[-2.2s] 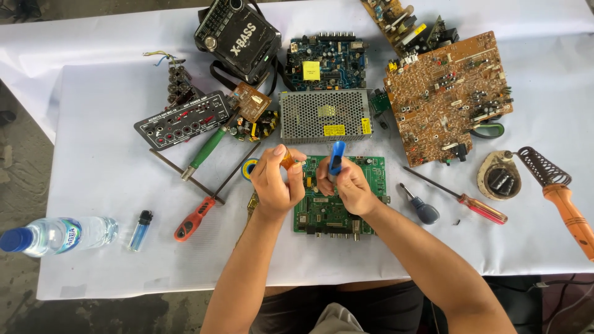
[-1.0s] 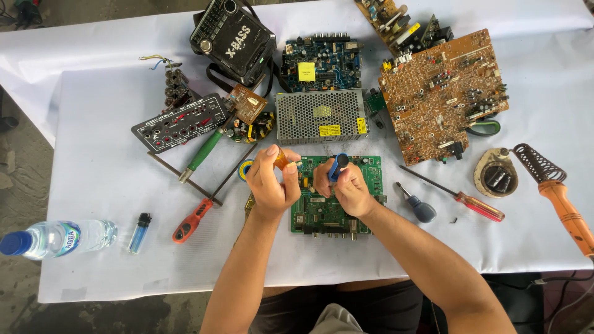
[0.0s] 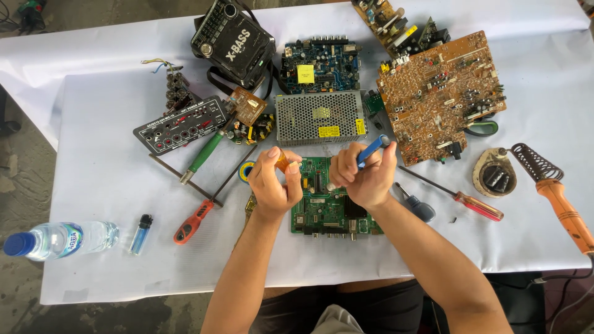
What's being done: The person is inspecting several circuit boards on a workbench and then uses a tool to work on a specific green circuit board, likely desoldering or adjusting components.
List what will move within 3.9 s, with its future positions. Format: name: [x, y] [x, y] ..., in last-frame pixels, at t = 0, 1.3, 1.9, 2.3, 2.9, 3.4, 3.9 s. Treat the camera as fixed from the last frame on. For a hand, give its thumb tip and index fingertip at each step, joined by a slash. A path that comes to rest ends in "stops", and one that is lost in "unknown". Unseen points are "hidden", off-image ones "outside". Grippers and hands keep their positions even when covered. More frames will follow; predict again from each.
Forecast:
blue desoldering pump: [362, 160] [323, 236] [370, 170] [371, 164] [374, 157] stops
right hand: [397, 145]/[356, 173] [329, 273]/[328, 234] [398, 162]/[372, 183] [392, 154]/[368, 178] [396, 143]/[372, 170] stops

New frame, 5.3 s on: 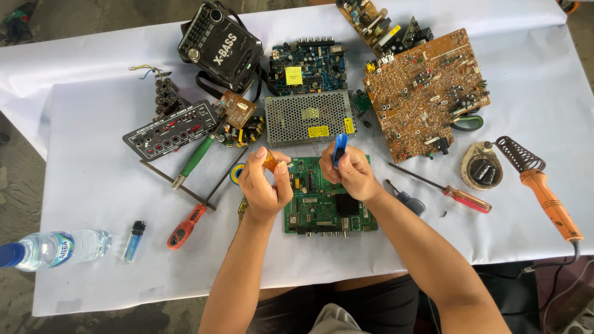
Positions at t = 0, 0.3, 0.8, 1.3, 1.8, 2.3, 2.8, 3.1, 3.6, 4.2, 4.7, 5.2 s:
blue desoldering pump: [339, 157] [336, 150] [340, 147] [347, 158] [346, 159] [345, 158] [346, 159] [346, 159] [346, 160] [346, 158] [353, 162] [357, 160]
screwdriver with translucent amber handle: [270, 163] [271, 165] [271, 165] [285, 174] [277, 177] [279, 180] [277, 174] [283, 179] stops
left hand: [278, 165]/[267, 148] [280, 167]/[268, 149] [279, 167]/[268, 149] [289, 175]/[279, 162] [293, 170]/[277, 161] [294, 174]/[280, 165] [281, 172]/[282, 158] [291, 180]/[280, 162] [289, 173]/[276, 168] [286, 175]/[278, 170] [292, 181]/[282, 171] [290, 180]/[286, 171]
right hand: [343, 153]/[327, 169] [337, 156]/[323, 160] [338, 152]/[328, 160] [365, 152]/[338, 170] [362, 152]/[338, 172] [361, 152]/[337, 172] [362, 152]/[337, 172] [363, 152]/[337, 172] [362, 152]/[337, 172] [364, 150]/[337, 171] [380, 145]/[351, 177] [387, 139]/[360, 176]

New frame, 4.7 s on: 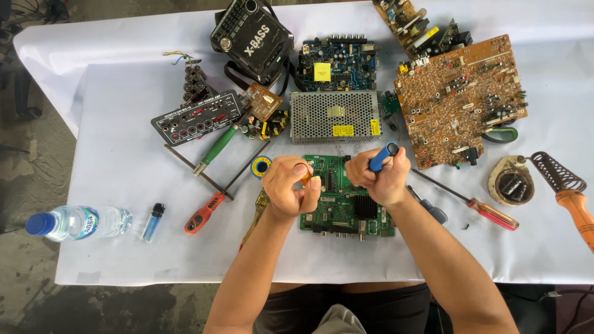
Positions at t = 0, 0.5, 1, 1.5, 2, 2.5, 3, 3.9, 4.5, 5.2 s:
blue desoldering pump: [377, 164] [383, 163] [388, 162] [389, 161] [387, 163] [386, 162] [384, 165] [378, 178] [371, 179] [361, 196]
left hand: [315, 178]/[307, 168] [313, 177]/[310, 168] [311, 175]/[308, 164] [318, 174]/[309, 166] [308, 175]/[301, 164] [311, 172]/[296, 165] [300, 187]/[304, 161] [314, 171]/[310, 161] [316, 163]/[311, 158] [309, 170]/[313, 155]
right hand: [408, 150]/[373, 179] [417, 144]/[384, 180] [409, 147]/[390, 174] [412, 145]/[390, 176] [408, 147]/[388, 178] [408, 146]/[388, 178] [405, 149]/[386, 180] [402, 158]/[382, 192] [391, 166]/[374, 196] [371, 194]/[363, 212]

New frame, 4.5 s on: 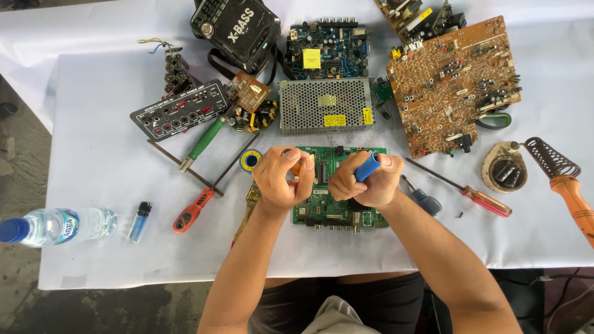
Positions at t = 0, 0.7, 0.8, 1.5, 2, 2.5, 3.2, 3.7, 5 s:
blue desoldering pump: [363, 173] [353, 190] [353, 190] [352, 188] [352, 185] stops
screwdriver with translucent amber handle: [293, 170] [292, 170] [291, 168] [293, 164] [294, 164] [304, 164] [299, 166] [299, 168] [299, 182]
left hand: [305, 157]/[299, 153] [297, 165]/[302, 149] [299, 164]/[303, 148] [297, 164]/[301, 148] [297, 163]/[300, 149] [312, 159]/[302, 148] [309, 168]/[297, 152] [312, 161]/[302, 151] [310, 182]/[317, 163]
right hand: [383, 158]/[366, 190] [363, 188]/[355, 206] [362, 190]/[355, 207] [354, 186]/[352, 205] [362, 178]/[351, 202] [369, 174]/[342, 202] stops

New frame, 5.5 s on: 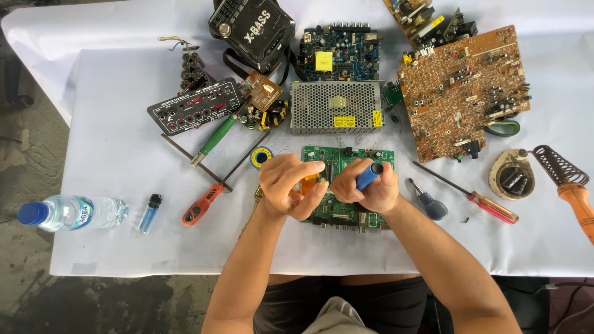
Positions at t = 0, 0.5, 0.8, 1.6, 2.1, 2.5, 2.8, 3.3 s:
blue desoldering pump: [364, 179] [364, 184] [359, 188] [348, 184] [346, 185] [346, 185] [347, 184] [354, 183]
screwdriver with translucent amber handle: [308, 181] [301, 182] [301, 180] [306, 177] [299, 178] [296, 179] [299, 178] [301, 175]
left hand: [319, 183]/[326, 163] [310, 190]/[315, 166] [309, 188]/[315, 166] [314, 177]/[319, 159] [310, 180]/[314, 162] [313, 183]/[309, 163] [307, 181]/[310, 163] [312, 175]/[308, 161]
right hand: [392, 163]/[361, 199] [377, 174]/[366, 201] [361, 183]/[356, 205] [354, 177]/[334, 199] [356, 179]/[325, 195] [357, 187]/[337, 199] [356, 187]/[337, 199] [361, 184]/[342, 197]

